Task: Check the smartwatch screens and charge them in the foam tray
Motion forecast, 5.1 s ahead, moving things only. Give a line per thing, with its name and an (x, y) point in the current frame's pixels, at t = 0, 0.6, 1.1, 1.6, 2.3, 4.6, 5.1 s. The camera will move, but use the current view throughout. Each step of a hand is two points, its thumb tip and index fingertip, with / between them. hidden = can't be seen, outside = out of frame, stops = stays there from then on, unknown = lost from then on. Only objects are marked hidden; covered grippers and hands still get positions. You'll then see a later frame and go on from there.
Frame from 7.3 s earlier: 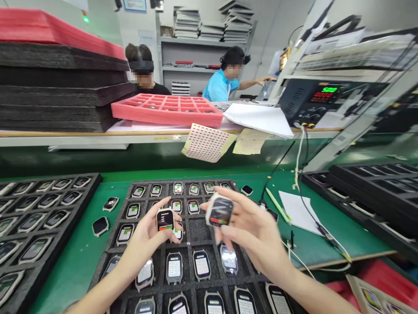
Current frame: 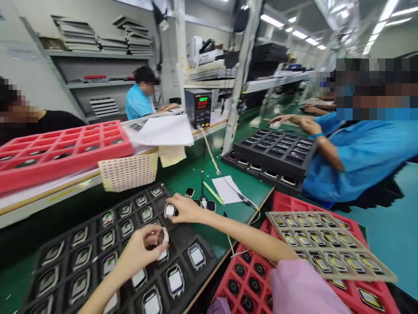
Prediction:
silver square smartwatch: (161, 236) (99, 232) (106, 244) (103, 243) (95, 249) hidden hidden
silver square smartwatch: (170, 210) (124, 205) (130, 212) (130, 210) (128, 219) hidden hidden
left hand: (166, 241)/(165, 232) (106, 244)/(109, 222) (109, 261)/(119, 228) (110, 246)/(112, 226) (102, 241)/(108, 229) unknown
right hand: (171, 219)/(166, 204) (123, 218)/(120, 193) (128, 213)/(125, 200) (129, 211)/(125, 197) (128, 220)/(122, 203) unknown

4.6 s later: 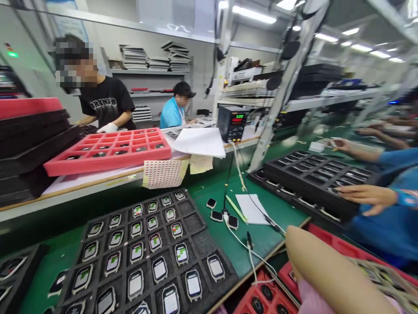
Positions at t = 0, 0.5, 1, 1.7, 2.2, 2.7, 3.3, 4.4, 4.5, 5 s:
silver square smartwatch: hidden hidden hidden (149, 249) (146, 244) (146, 249) (144, 244) (201, 242) stops
silver square smartwatch: hidden hidden (190, 220) (178, 231) (176, 234) (176, 242) (175, 243) (190, 219) stops

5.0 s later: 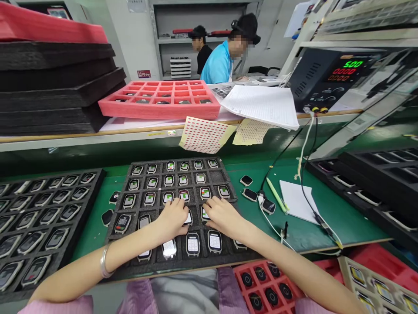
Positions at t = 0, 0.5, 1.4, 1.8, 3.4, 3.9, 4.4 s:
silver square smartwatch: (187, 217) (184, 192) (178, 199) (172, 196) hidden hidden (101, 200)
silver square smartwatch: (206, 213) (221, 201) (207, 198) (206, 202) hidden hidden (204, 202)
left hand: (186, 224)/(186, 215) (186, 202)/(188, 185) (183, 206)/(189, 192) (178, 200)/(181, 182) unknown
right hand: (208, 221)/(205, 212) (222, 212)/(213, 193) (207, 192)/(201, 186) (206, 201)/(201, 187) unknown

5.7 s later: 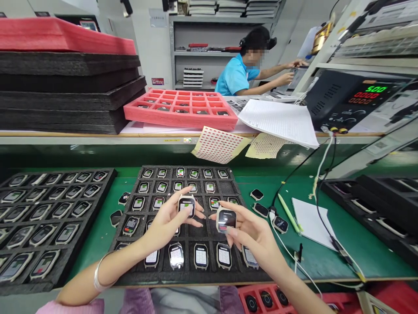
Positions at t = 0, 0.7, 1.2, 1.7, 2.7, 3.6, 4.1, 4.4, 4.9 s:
silver square smartwatch: (187, 207) (189, 210) (188, 211) (190, 212) (191, 212) hidden hidden hidden (194, 224)
silver square smartwatch: (226, 220) (224, 217) (223, 222) (222, 223) (223, 224) (217, 223) stops
silver square smartwatch: (150, 227) (150, 227) (150, 227) (150, 227) (150, 227) (151, 226) (151, 220) (147, 218) (152, 176)
silver square smartwatch: (174, 227) (174, 227) (174, 227) (174, 227) (174, 227) (174, 227) (173, 217) (178, 207) (189, 184)
left hand: (192, 206)/(195, 186) (200, 218)/(198, 189) (197, 210)/(199, 195) (201, 221)/(196, 189) (201, 219)/(198, 191) (152, 227)/(157, 218) (154, 230)/(149, 224) (153, 226)/(150, 213) (157, 185)/(159, 169)
right hand: (227, 225)/(220, 202) (229, 218)/(219, 202) (229, 226)/(217, 206) (225, 233)/(219, 205) (222, 238)/(217, 205) (185, 233)/(177, 223) (175, 218)/(169, 213) unknown

